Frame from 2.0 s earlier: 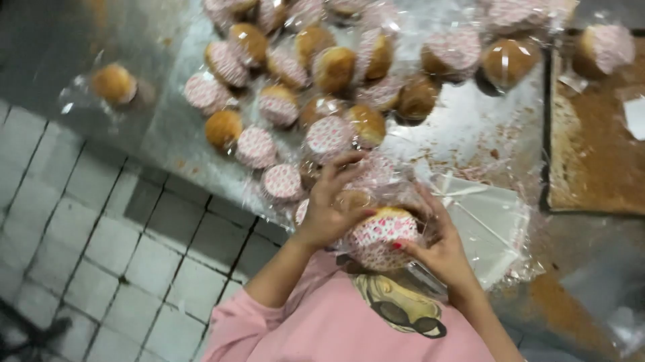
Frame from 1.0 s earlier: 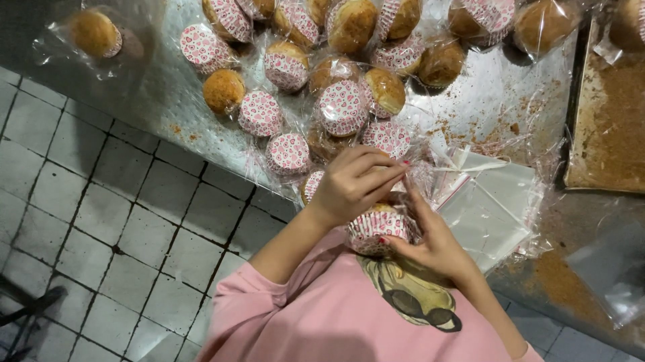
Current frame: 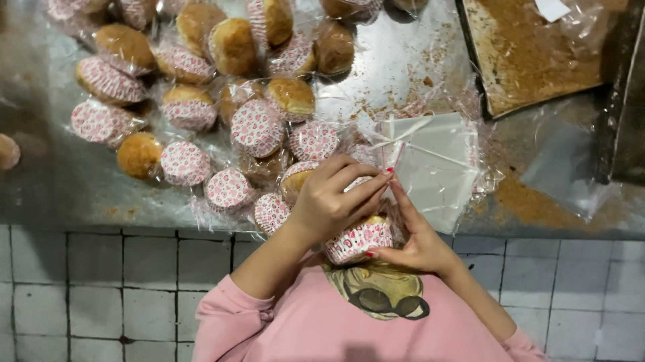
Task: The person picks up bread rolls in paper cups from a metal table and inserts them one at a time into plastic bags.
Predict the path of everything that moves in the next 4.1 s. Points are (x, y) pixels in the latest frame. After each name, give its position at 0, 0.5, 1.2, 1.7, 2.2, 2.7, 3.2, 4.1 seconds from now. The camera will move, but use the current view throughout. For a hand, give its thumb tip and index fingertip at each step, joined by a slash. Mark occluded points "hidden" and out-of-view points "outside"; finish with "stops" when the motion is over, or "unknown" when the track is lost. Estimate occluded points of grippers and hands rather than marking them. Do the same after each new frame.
bread roll in pink paper cup and clear bag: (360, 239) (375, 227) (362, 158) (394, 161) (391, 150) (373, 145) outside hidden
bread roll in pink paper cup and clear bag: outside outside outside outside outside outside outside (379, 57)
left hand: (386, 183)/(387, 178) (222, 98)/(236, 86) (402, 174)/(414, 154) (368, 173)/(378, 171) (373, 151)/(369, 130) (356, 134)/(361, 105) outside outside
right hand: (368, 257)/(388, 183) (379, 246)/(421, 169) (417, 174)/(412, 159) (447, 182)/(438, 175) (432, 167)/(429, 150) (398, 144)/(397, 134) (452, 43)/(446, 38) outside

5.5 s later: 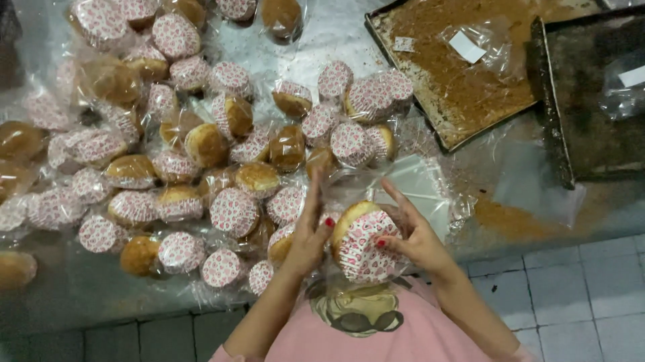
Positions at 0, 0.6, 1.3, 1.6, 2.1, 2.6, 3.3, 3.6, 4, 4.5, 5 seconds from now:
bread roll in pink paper cup and clear bag: (366, 242) (359, 277) (368, 221) (353, 209) (343, 221) (333, 193) hidden hidden hidden hidden hidden
bread roll in pink paper cup and clear bag: (350, 143) (350, 143) (350, 143) (350, 143) (350, 143) (350, 143) (354, 139) (352, 178) (376, 206) (376, 250) (366, 305)
left hand: (336, 217)/(317, 165) (360, 211)/(364, 207) (324, 238)/(332, 229) (302, 203)/(315, 196) (312, 239)/(308, 217) (303, 196)/(295, 175) (201, 188)/(185, 168) (362, 215)/(322, 165) (387, 251)/(348, 187) (359, 258)/(322, 202) (383, 232)/(383, 228)
right hand: (376, 246)/(387, 179) (357, 296)/(374, 205) (427, 235)/(416, 233) (408, 194)/(395, 185) (384, 230)/(373, 210) (347, 194)/(347, 173) (348, 155)/(367, 120) (357, 214)/(388, 173) (377, 250)/(403, 174) (387, 262)/(401, 185) (366, 321)/(377, 227)

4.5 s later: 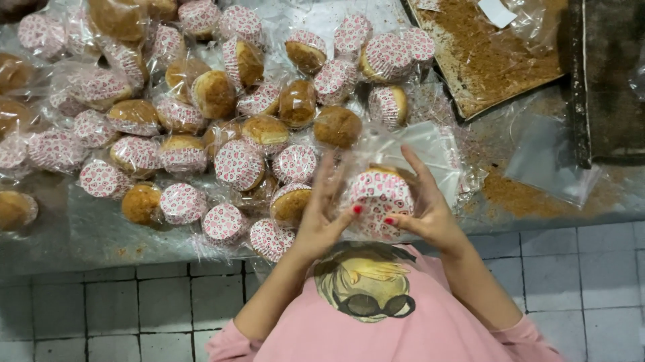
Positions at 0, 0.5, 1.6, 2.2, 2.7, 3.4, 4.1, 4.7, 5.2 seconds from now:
bread roll in pink paper cup and clear bag: (380, 201) (366, 251) (347, 185) (342, 171) (323, 177) hidden hidden hidden hidden
bread roll in pink paper cup and clear bag: (385, 58) (385, 58) (385, 58) (385, 58) (385, 58) (336, 124) (362, 239) (376, 202) (361, 170)
left hand: (361, 210)/(328, 150) (390, 181)/(390, 178) (305, 162)/(331, 180) (319, 181)/(316, 155) (330, 201)/(329, 166) (369, 147)/(309, 101) (382, 182)/(384, 175) (229, 145)/(247, 161) (313, 188)/(331, 179)
right hand: (390, 218)/(411, 141) (363, 273)/(383, 178) (404, 162)/(385, 170) (378, 174)/(373, 152) (362, 171)/(362, 164) (343, 186)/(379, 111) (371, 265)/(383, 176) (386, 219)/(431, 141) (419, 189)/(410, 180)

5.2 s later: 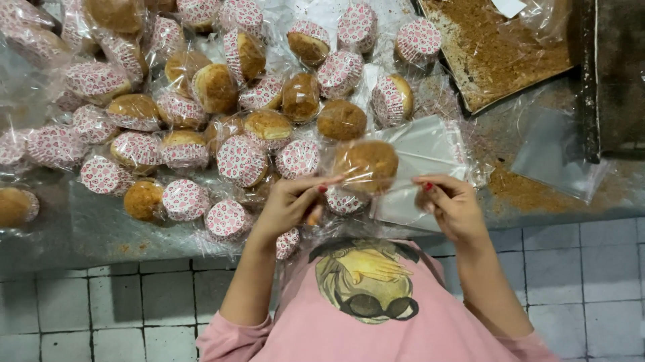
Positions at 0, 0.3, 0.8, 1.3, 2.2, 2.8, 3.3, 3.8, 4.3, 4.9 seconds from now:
bread roll in pink paper cup and clear bag: (366, 167) (357, 134) (353, 191) (351, 195) hidden hidden hidden hidden hidden hidden
bread roll in pink paper cup and clear bag: (392, 99) (392, 99) (392, 99) (392, 99) (383, 105) (366, 149) (377, 230) (374, 235) (376, 196) (389, 191)
left hand: (318, 186)/(336, 177) (291, 156)/(330, 168) (324, 187)/(325, 169) (331, 198)/(324, 155) (331, 135)/(327, 112) (366, 180)/(332, 122) (376, 190)/(376, 183) (361, 161)/(362, 156) (344, 168)/(351, 159) (367, 224)/(350, 166)
right hand: (426, 187)/(416, 177) (437, 150)/(399, 157) (390, 181)/(378, 164) (375, 190)/(384, 150) (403, 112)/(417, 96) (367, 186)/(395, 133) (379, 252)/(404, 161) (372, 264)/(400, 166) (420, 199)/(412, 149) (427, 169)/(418, 168)

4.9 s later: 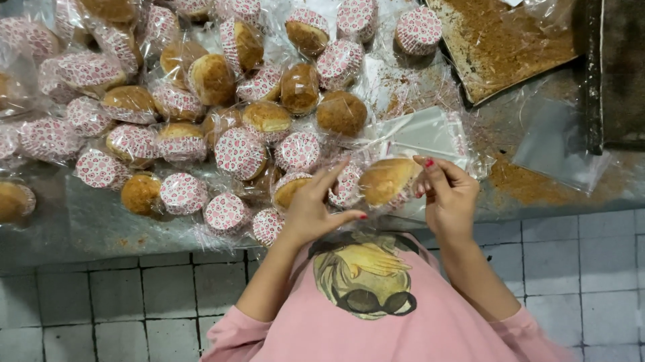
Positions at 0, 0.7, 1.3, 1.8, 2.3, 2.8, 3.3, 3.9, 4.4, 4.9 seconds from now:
bread roll in pink paper cup and clear bag: (390, 183) (360, 171) (352, 195) (353, 189) (345, 208) hidden hidden hidden hidden hidden
bread roll in pink paper cup and clear bag: (417, 32) (417, 32) (417, 32) (417, 32) (417, 32) (416, 27) (361, 116) (371, 211) (367, 239) (377, 199)
left hand: (367, 217)/(350, 158) (344, 179)/(353, 169) (329, 207)/(327, 184) (324, 186)/(328, 161) (347, 237)/(356, 176) (203, 115)/(188, 95) (364, 138)/(349, 109) (366, 174)/(367, 167) (380, 178)/(383, 173) (180, 154)/(186, 160)
right hand: (428, 161)/(420, 160) (412, 168)/(410, 182) (400, 202)/(390, 183) (393, 181)/(383, 150) (364, 207)/(364, 179) (391, 59)/(425, 1) (373, 162)/(360, 148) (373, 223)/(394, 154) (363, 256)/(384, 173) (373, 209)/(427, 141)

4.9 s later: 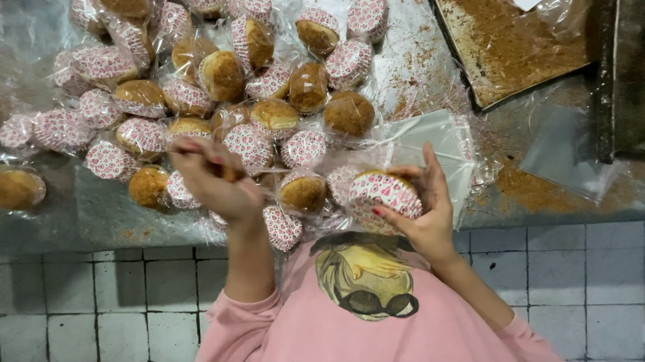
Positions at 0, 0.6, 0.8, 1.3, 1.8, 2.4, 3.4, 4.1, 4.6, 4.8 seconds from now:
bread roll in pink paper cup and clear bag: (383, 200) (373, 184) (371, 182) (355, 160) (356, 180) (329, 188) hidden hidden hidden hidden
bread roll in pink paper cup and clear bag: (348, 64) (348, 64) (348, 64) (348, 64) (348, 64) (348, 64) (382, 118) (362, 206) (358, 151) (354, 174)
left hand: (189, 148)/(195, 154) (352, 167)/(364, 153) (342, 165)/(354, 146) (323, 154)/(328, 147) (332, 179)/(329, 158) (329, 221)/(343, 174) (362, 102)/(364, 91) (195, 113)/(204, 109) (329, 174)/(341, 163) (319, 157)/(332, 153)
right hand: (378, 210)/(435, 143) (419, 181)/(415, 140) (417, 166)/(414, 157) (415, 141)/(402, 139) (404, 179)/(397, 158) (371, 183)/(366, 162) (376, 125)/(406, 52) (362, 205)/(397, 135) (404, 180)/(403, 170) (413, 156)/(402, 152)

